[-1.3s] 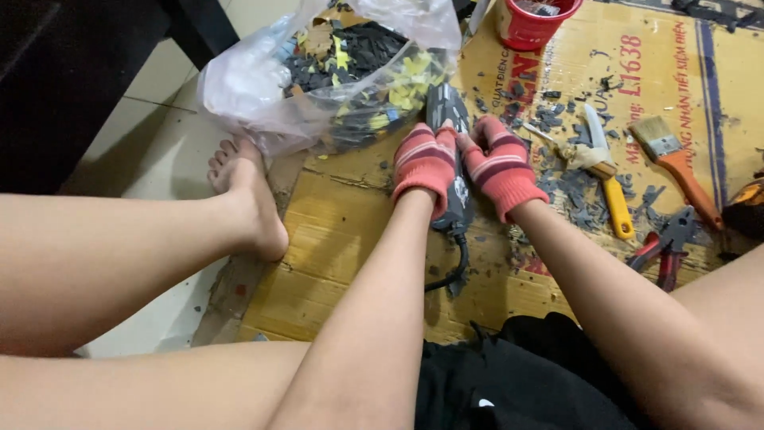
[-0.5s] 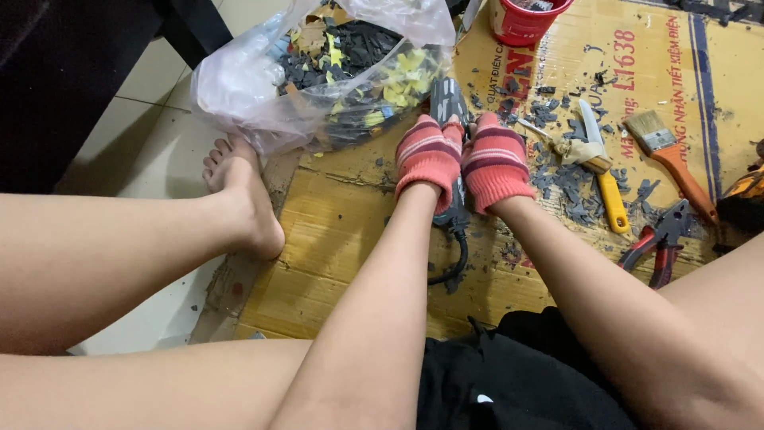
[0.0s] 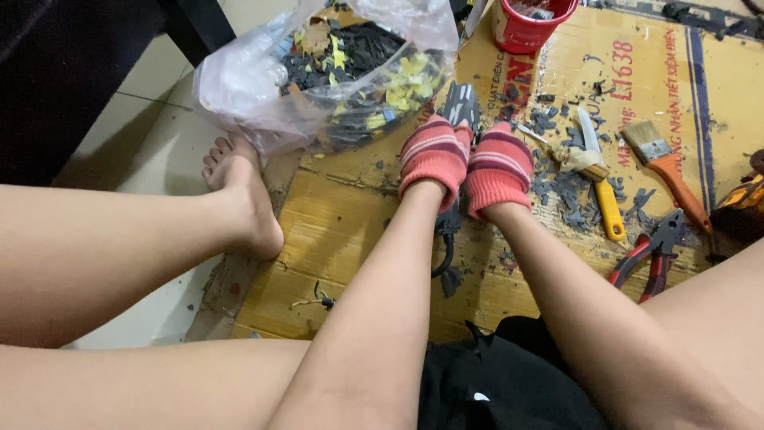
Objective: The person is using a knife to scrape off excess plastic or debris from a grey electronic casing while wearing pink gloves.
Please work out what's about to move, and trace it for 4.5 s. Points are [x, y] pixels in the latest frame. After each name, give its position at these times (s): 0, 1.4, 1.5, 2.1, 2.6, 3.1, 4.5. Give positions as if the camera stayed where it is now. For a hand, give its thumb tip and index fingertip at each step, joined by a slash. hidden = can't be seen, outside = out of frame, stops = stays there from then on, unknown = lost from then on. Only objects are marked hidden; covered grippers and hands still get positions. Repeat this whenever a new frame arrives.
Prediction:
grey electronic casing with cable: [458, 155] [474, 183] [470, 186] [478, 186] [487, 182] [463, 205] [463, 205]
small grey plastic fragment: hidden [498, 176] [495, 175] [546, 177] [602, 179] [598, 158] hidden
left hand: [451, 123]/[429, 137] [503, 158]/[477, 172] [502, 163]/[473, 172] [509, 153]/[488, 155] [503, 123]/[514, 130] [619, 149]/[596, 147] [670, 157]/[665, 141]
right hand: [445, 159]/[461, 160] [489, 192]/[510, 199] [489, 194]/[505, 199] [498, 194]/[505, 207] [601, 177]/[583, 179] [594, 162]/[588, 175] [608, 171]/[593, 174]

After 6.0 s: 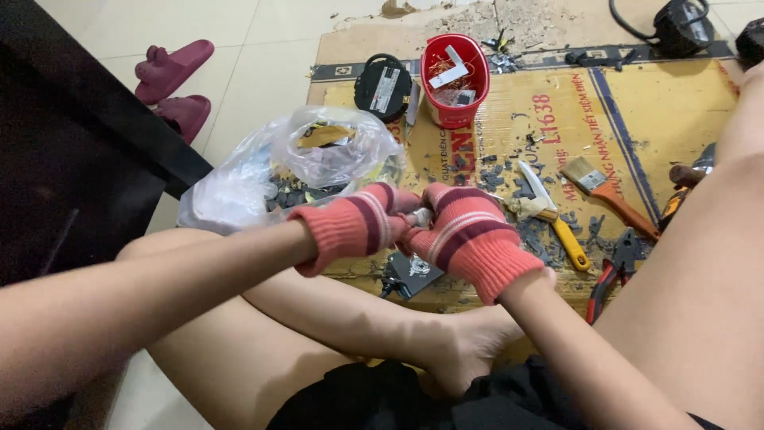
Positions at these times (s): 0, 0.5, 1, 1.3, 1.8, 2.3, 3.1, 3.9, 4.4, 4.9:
small grey plastic fragment: [421, 217] [432, 203] hidden hidden hidden hidden hidden hidden [464, 207] [467, 208]
left hand: [406, 216]/[429, 219] [418, 221]/[417, 207] [426, 238]/[429, 216] [436, 241]/[429, 221] [442, 249]/[439, 232] [421, 253]/[429, 239] [478, 208]/[459, 225] [476, 248]/[470, 213] [465, 187]/[460, 227] [469, 186]/[462, 209]
right hand: [410, 224]/[425, 223] [409, 224]/[424, 224] [407, 229]/[425, 232] [404, 238]/[423, 242] [406, 249]/[426, 257] [408, 252]/[424, 254] [470, 205]/[442, 201] [542, 253]/[486, 220] [458, 204]/[461, 209] [456, 209]/[465, 208]

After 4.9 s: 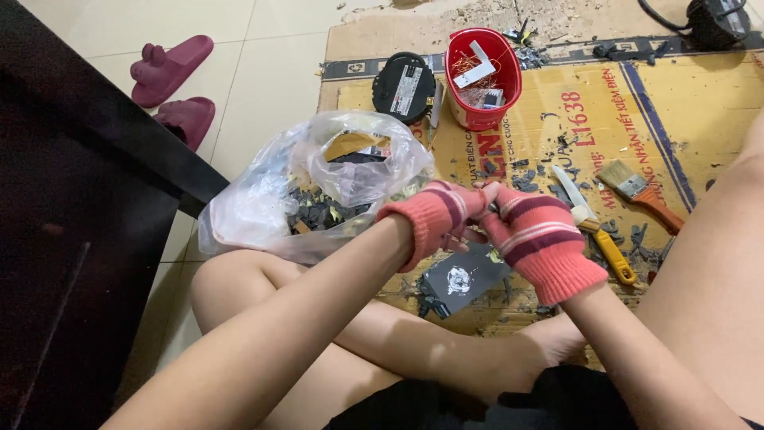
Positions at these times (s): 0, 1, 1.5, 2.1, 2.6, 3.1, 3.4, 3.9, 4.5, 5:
small grey plastic fragment: [492, 207] [475, 207] [482, 207] [487, 198] [488, 199] [489, 200] [480, 186] [506, 177] [505, 154] [516, 162]
left hand: [494, 185]/[484, 206] [469, 186]/[465, 192] [478, 211]/[476, 197] [472, 194]/[473, 191] [469, 189]/[454, 188] [470, 191]/[465, 188] [470, 183]/[465, 184] [486, 164]/[493, 160] [499, 169]/[493, 152] [533, 171]/[528, 164]
right hand: [483, 210]/[491, 208] [467, 221]/[475, 206] [471, 211]/[472, 197] [484, 206]/[492, 198] [487, 183]/[506, 206] [471, 197]/[504, 219] [486, 179]/[502, 198] [515, 173]/[515, 196] [646, 117]/[641, 134] [614, 141]/[609, 153]

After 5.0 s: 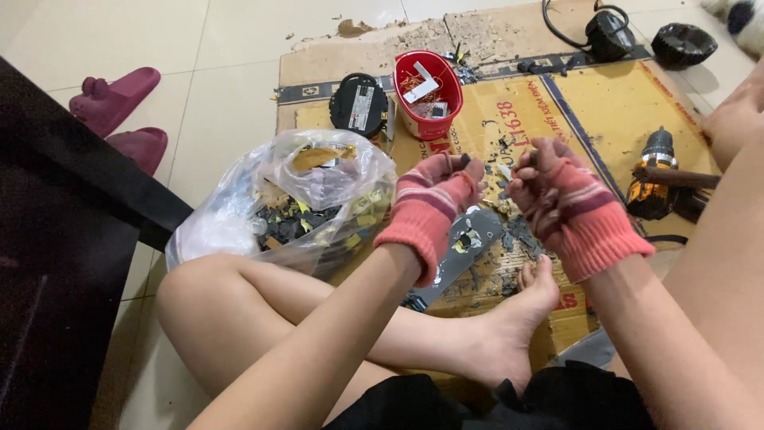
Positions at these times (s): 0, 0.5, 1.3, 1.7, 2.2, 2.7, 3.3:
grey electronic casing with cable: [456, 252] [456, 252] [456, 252] [465, 252] [483, 246] [488, 244] [493, 248]
screwdriver with wrapped handle: [508, 206] [508, 206] [508, 206] [508, 206] [519, 205] [537, 228] [530, 273]
small grey plastic fragment: [461, 161] [470, 169] [472, 226] hidden hidden hidden hidden
left hand: [476, 169]/[471, 163] [457, 172]/[459, 174] [448, 235]/[445, 233] [424, 254]/[433, 248] [473, 267]/[447, 228] [483, 273]/[447, 229] [483, 278]/[450, 233]
right hand: [541, 138]/[537, 149] [556, 151]/[508, 155] [505, 202]/[480, 211] [562, 171]/[541, 183] [530, 218]/[533, 203] [534, 242]/[524, 236] [516, 284]/[519, 274]

